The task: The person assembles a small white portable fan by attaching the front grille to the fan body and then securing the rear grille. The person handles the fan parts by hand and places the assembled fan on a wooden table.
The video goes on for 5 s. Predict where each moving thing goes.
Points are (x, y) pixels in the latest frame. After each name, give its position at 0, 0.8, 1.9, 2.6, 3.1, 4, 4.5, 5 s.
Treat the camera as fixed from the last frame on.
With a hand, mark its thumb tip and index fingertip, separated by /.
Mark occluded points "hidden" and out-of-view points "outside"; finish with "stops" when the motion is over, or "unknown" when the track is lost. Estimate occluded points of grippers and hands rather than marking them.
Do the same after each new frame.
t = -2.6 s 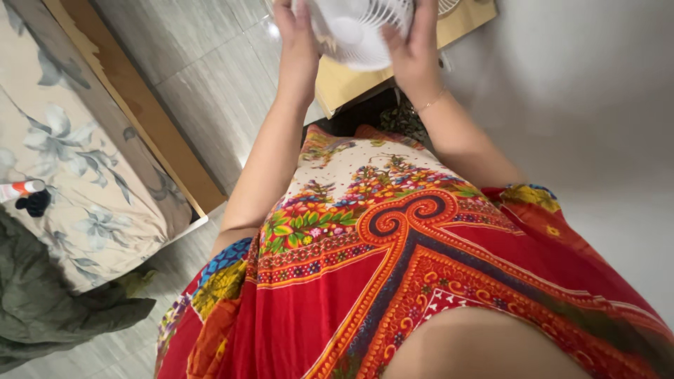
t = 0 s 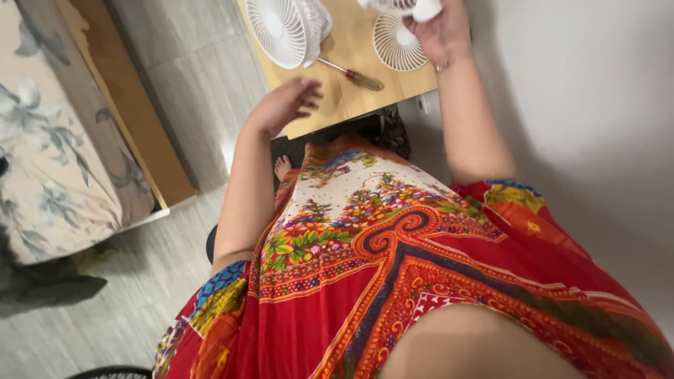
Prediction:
white clip-on fan body: (390, 4) (332, 67) (329, 81) (344, 89) (359, 94) (399, 123) (402, 119) (390, 115)
white three-blade propeller: (424, 9) (365, 64) (381, 66) (369, 79) (379, 81) (423, 85) (422, 84) (403, 87)
left hand: (304, 80)/(317, 86) (280, 67)/(294, 12) (351, 114)/(294, 28) (369, 140)/(311, 43) (379, 148)/(321, 51) (412, 187)/(345, 94) (410, 183)/(345, 100) (400, 175)/(336, 87)
right hand: outside (383, 68)/(398, 21) (372, 81)/(391, 49) (362, 91)/(374, 72) (362, 93)/(390, 58) (424, 58)/(419, 38) (421, 64)/(415, 46) (404, 85)/(402, 65)

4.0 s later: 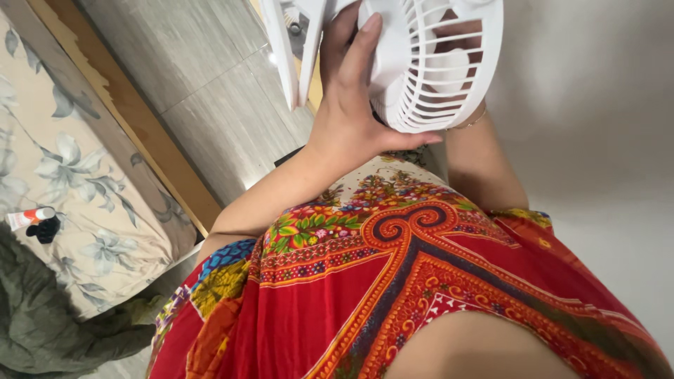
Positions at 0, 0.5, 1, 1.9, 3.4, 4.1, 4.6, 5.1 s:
white clip-on fan body: (421, 61) (424, 58) (411, 60) (410, 60) (425, 70) (412, 67) (359, 51) (321, 44)
white three-blade propeller: (440, 53) (439, 53) (421, 52) (435, 47) (445, 70) (420, 54) (383, 46) (323, 34)
left hand: (436, 141)/(368, 23) (434, 139)/(368, 30) (423, 134)/(358, 22) (428, 137)/(348, 19) (442, 146)/(369, 59) (432, 141)/(353, 32) (374, 81)/(311, 1) (242, 35)/(305, 16)
right hand: (440, 23)/(434, 6) (438, 31)/(431, 15) (422, 50)/(419, 30) (442, 36)/(443, 13) (447, 19)/(440, 6) (422, 52)/(421, 33) (401, 54)/(414, 10) (459, 10)/(458, 15)

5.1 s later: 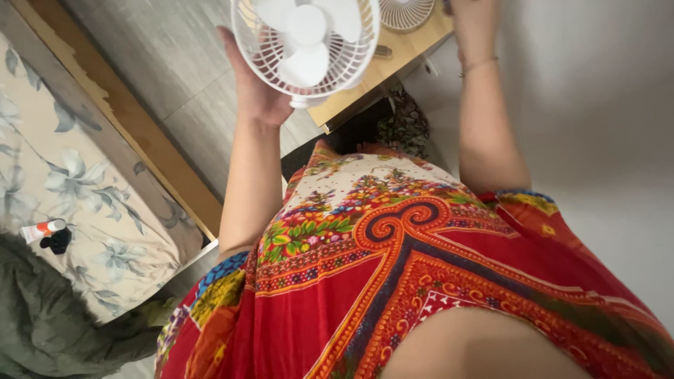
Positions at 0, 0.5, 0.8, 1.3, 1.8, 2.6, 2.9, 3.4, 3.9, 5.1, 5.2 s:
white clip-on fan body: (305, 37) (301, 41) (305, 51) (305, 53) (319, 45) (328, 51) (307, 55) (314, 58) (314, 60) (335, 72) (336, 71)
white three-blade propeller: (306, 25) (302, 29) (302, 42) (300, 46) (315, 37) (329, 38) hidden hidden hidden hidden hidden
round white fan grille: (404, 8) (404, 8) (404, 8) (405, 15) outside (428, 54) (347, 89) (357, 80) (350, 75) (329, 94) (326, 96)
left hand: (221, 35)/(286, 8) (226, 46)/(287, 21) (224, 54)/(284, 32) (223, 60)/(275, 33) (244, 58)/(290, 36) (267, 89)/(271, 7) (295, 114)/(291, 12) (309, 136)/(305, 14) (325, 118)/(302, 12) (355, 114)/(327, 20) (356, 121)/(330, 23)
right hand: outside (399, 44)/outside (391, 56)/outside (392, 48)/outside (452, 16)/outside (418, 97)/outside (384, 160)/(367, 78) (383, 152)/(363, 86) (384, 158)/(366, 88) (368, 105)/(358, 66) (370, 99)/(365, 75)

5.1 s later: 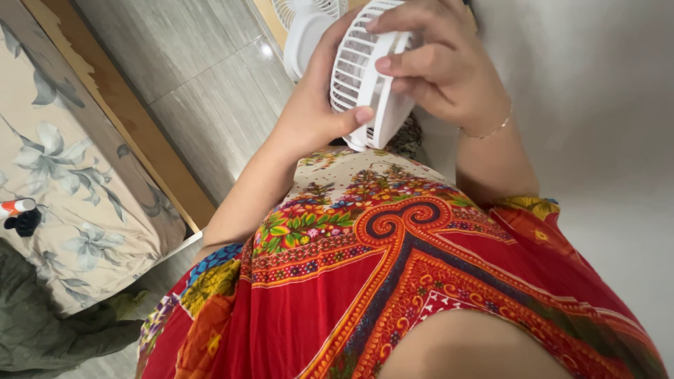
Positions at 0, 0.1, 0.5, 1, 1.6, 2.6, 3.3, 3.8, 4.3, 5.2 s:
white clip-on fan body: (356, 74) (357, 72) (365, 104) (372, 138) (378, 103) (373, 102) (367, 113) (364, 118) (362, 125) (357, 41)
round white fan grille: (394, 84) (393, 85) (393, 121) (399, 164) (385, 120) (382, 138) (371, 150) (364, 142) (361, 147) (358, 70)
left hand: (372, 117)/(351, 22) (373, 123)/(354, 26) (363, 141)/(364, 68) (384, 146)/(366, 117) (368, 93)/(350, 72) (369, 124)/(352, 84) (362, 128)/(350, 100) (359, 106)/(364, 84) (357, 113)/(357, 97) (350, 61)/(326, 12)
right hand: (389, 108)/(384, 68) (393, 102)/(390, 78) (405, 123)/(373, 67) (395, 145)/(378, 122) (409, 69)/(393, 51) (389, 106)/(383, 84) (374, 126)/(360, 92) (369, 111)/(376, 95) (363, 101)/(370, 89) (393, 54)/(393, 14)

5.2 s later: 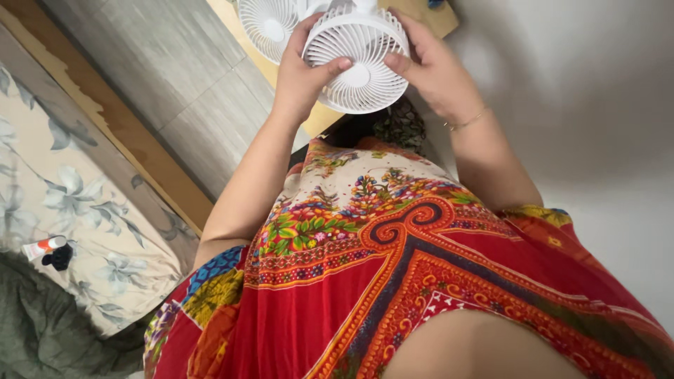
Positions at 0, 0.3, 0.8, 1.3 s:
round white fan grille: (357, 73) (363, 73) (373, 60) (370, 66)
left hand: (349, 63)/(324, 17) (333, 47)/(330, 26) (320, 40)/(327, 23) (313, 52)/(341, 39)
right hand: (391, 55)/(389, 15) (399, 42)/(396, 18) (387, 52)/(409, 8) (366, 47)/(385, 24)

